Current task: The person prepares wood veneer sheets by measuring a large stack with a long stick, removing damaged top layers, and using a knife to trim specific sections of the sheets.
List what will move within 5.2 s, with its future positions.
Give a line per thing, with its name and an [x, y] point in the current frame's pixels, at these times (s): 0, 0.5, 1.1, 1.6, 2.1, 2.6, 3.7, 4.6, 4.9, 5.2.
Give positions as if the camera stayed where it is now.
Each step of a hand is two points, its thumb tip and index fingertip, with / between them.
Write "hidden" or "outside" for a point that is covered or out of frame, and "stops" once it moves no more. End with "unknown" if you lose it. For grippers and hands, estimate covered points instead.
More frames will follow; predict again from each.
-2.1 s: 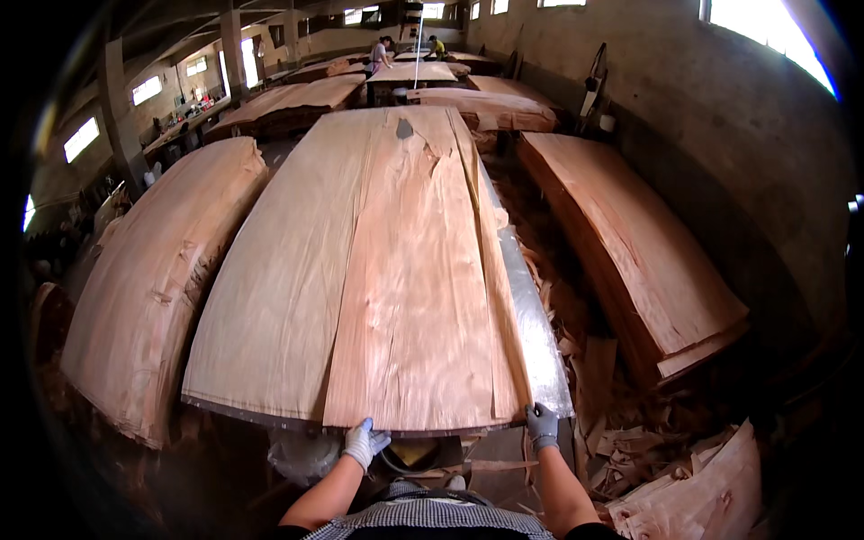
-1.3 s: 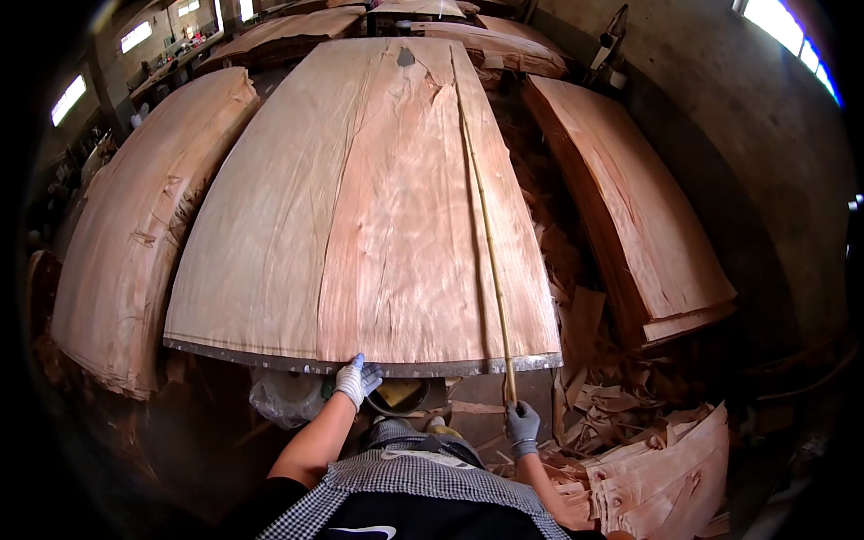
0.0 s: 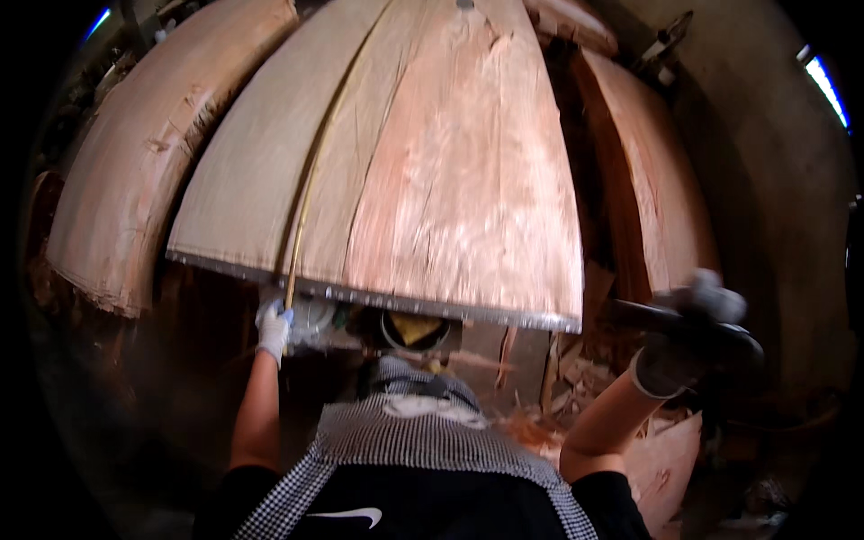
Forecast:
long bamboo stick: [319, 146] [315, 167] [324, 149] [320, 143] [326, 144] [328, 141] [334, 123] stops
torn pink veneer sheet with a hole: [466, 155] [466, 155] [466, 155] [466, 155] [466, 155] [466, 155] [466, 155] [466, 155] [466, 155] [513, 122]
black-handled knife: [668, 321] [735, 534] [740, 529] [734, 523] hidden hidden [753, 460] [547, 338] [583, 333] [557, 328]
left hand: [291, 312]/[286, 305] [293, 318]/[288, 308] [292, 314]/[275, 298] [285, 311]/[267, 297] [287, 308]/[268, 291] [299, 300]/[281, 270] [390, 319]/[394, 291] [327, 309]/[317, 282] [362, 308]/[357, 281] [361, 308]/[358, 282]
right hand: [752, 361]/[719, 327] [766, 458]/[757, 475] [766, 451]/[757, 469] [767, 444]/[755, 464] [766, 440]/[755, 460] [770, 431]/[758, 451] [763, 417]/[753, 441] [572, 316]/[562, 314] [577, 331]/[579, 323] [570, 312]/[573, 314]

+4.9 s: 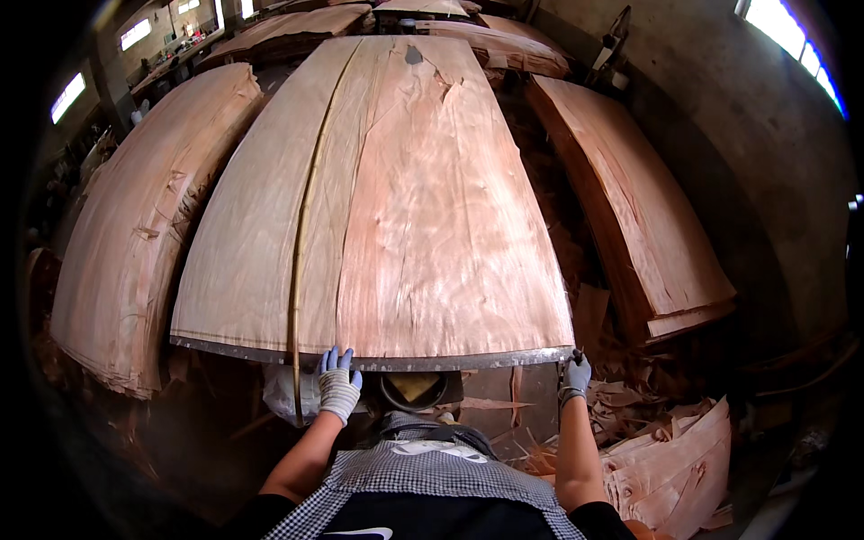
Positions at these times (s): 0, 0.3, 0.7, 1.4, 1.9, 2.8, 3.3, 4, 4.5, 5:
torn pink veneer sheet with a hole: [443, 193] [434, 191] [440, 189] [396, 207] [397, 206] [465, 232] [469, 247] [442, 329] [434, 286] [471, 242]
black-handled knife: [576, 358] [548, 359] [503, 360] [405, 356] [481, 331] [532, 362] [508, 371] [506, 354] [502, 325] [482, 304]
left hand: [357, 376]/[348, 352] [356, 376]/[349, 353] [374, 365]/[364, 348] [360, 371]/[350, 355] [353, 361]/[338, 345] [415, 392]/[407, 373] [464, 373]/[436, 349] [380, 532]/[374, 525] [373, 372]/[337, 371] [437, 380]/[417, 378]
right hand: [570, 357]/[570, 349] [559, 341]/[563, 342] [553, 334]/[558, 331] [408, 355]/[409, 349] [475, 335]/[482, 327] [521, 366]/[532, 361] [496, 381]/[502, 372] [499, 355]/[496, 355] [478, 311]/[480, 315] [482, 307]/[478, 300]

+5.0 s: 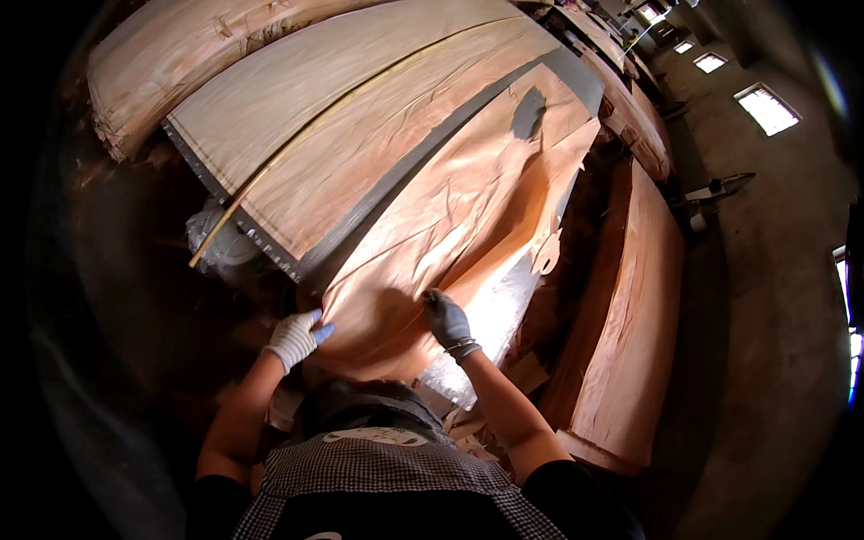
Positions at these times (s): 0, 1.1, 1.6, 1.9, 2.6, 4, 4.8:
torn pink veneer sheet with a hole: [459, 229] [460, 239] [457, 236] [462, 231] [465, 260] outside outside
black-handled knife: [429, 300] [374, 297] [409, 331] [438, 347] [423, 330] [413, 482] [326, 538]
left hand: [332, 329]/[318, 313] [389, 323]/[366, 307] [382, 323]/[358, 307] [403, 340]/[364, 318] [410, 404]/[403, 408] unknown
right hand: [427, 302]/[430, 293] [382, 304]/[385, 291] [420, 334]/[417, 326] [456, 352]/[450, 342] [434, 336]/[412, 321] [408, 485]/[396, 486] outside/[327, 535]

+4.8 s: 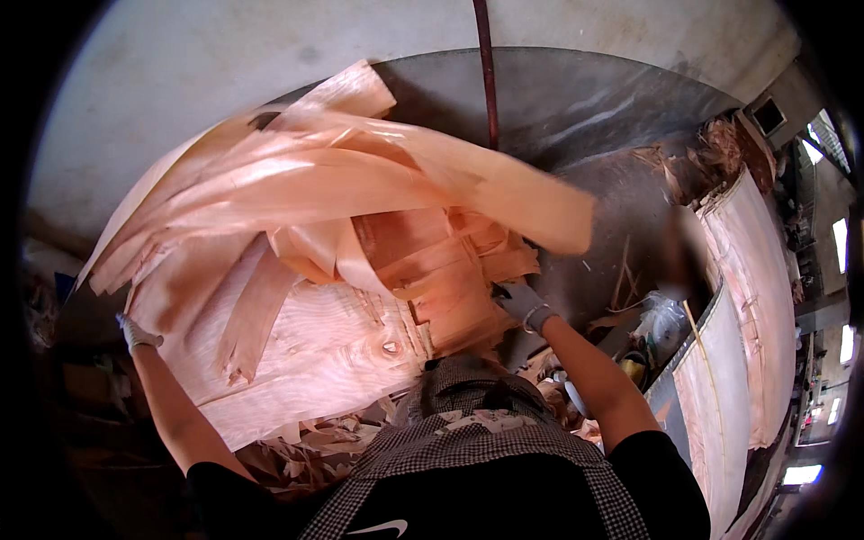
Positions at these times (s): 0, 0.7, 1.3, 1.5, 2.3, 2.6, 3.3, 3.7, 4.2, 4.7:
long bamboo stick: [706, 364] [706, 364] [733, 373] [731, 386] [780, 272] [772, 230] [765, 187] [766, 179] [767, 184] [760, 201]
torn pink veneer sheet with a hole: [324, 169] [437, 215] hidden hidden hidden hidden hidden hidden hidden hidden
black-handled knife: [501, 292] [596, 339] [682, 317] [673, 325] [750, 247] [743, 212] [743, 158] [750, 155] [750, 157] [747, 170]
left hand: [152, 330]/[137, 320] [496, 294]/[509, 286] [589, 235]/[587, 232] [616, 208]/[613, 208] [638, 157]/[630, 156] [636, 144]/[628, 143] [675, 135]/[670, 135] [665, 123]/[661, 124] [719, 132]/[717, 133] [704, 128]/[701, 128]
right hand: [496, 298]/[498, 294] [595, 340]/[593, 335] [682, 323]/[684, 326] [679, 324]/[677, 328] [756, 246]/[756, 247] [747, 212]/[746, 212] [750, 163]/[749, 162] [756, 157]/[755, 157] [755, 159]/[754, 160] [749, 173]/[748, 173]

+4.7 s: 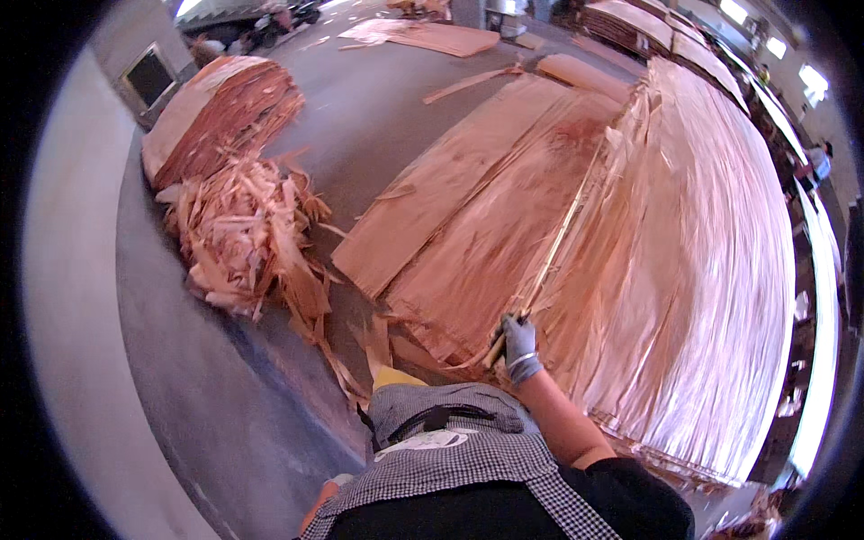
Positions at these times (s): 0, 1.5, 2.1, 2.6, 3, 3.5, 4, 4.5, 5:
long bamboo stick: [564, 227] [462, 283] [462, 283] [462, 283] [462, 283] hidden hidden hidden hidden
black-handled knife: [505, 335] [489, 377] [483, 367] [479, 374] [450, 334] [424, 356] [436, 352] [447, 405] [470, 502]
orange veneer sheet with a small knot hole: [574, 229] [574, 229] [529, 306] [532, 310] [489, 286] [460, 275] [477, 260] [503, 222] [567, 280]
left hand: [356, 479]/[356, 477] [425, 336]/[427, 337] [435, 329]/[437, 331] [435, 327]/[437, 328] [443, 321]/[441, 320] [423, 305]/[424, 307] [418, 322]/[419, 327] [439, 373]/[437, 379] [452, 439]/[446, 447]
right hand: [504, 314]/[505, 318] [492, 372]/[494, 369] [493, 356]/[494, 362] [488, 365]/[490, 364] [451, 333]/[455, 329] [425, 355]/[422, 354] [431, 349]/[436, 347] [448, 370]/[446, 379] [465, 481]/[464, 481]

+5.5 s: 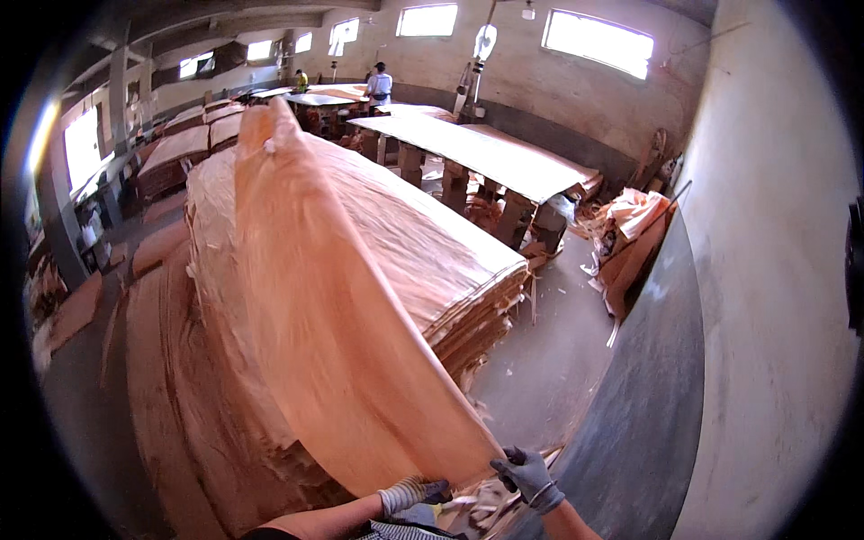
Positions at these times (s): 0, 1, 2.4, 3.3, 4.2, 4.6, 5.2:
black-handled knife: [510, 466] [625, 261] [595, 176] [581, 183] stops
orange veneer sheet with a small knot hole: [331, 310] [537, 211] [539, 163] [530, 160] stops
left hand: [444, 482]/[450, 492] [592, 284]/[592, 293] [570, 199]/[575, 207] [562, 190]/[560, 193] [561, 186]/[558, 192] [556, 190]/[554, 195] [555, 190]/[553, 194]
right hand: [494, 462]/[494, 460] [618, 259]/[616, 261] [587, 172]/[589, 173] [576, 181]/[577, 181] stops

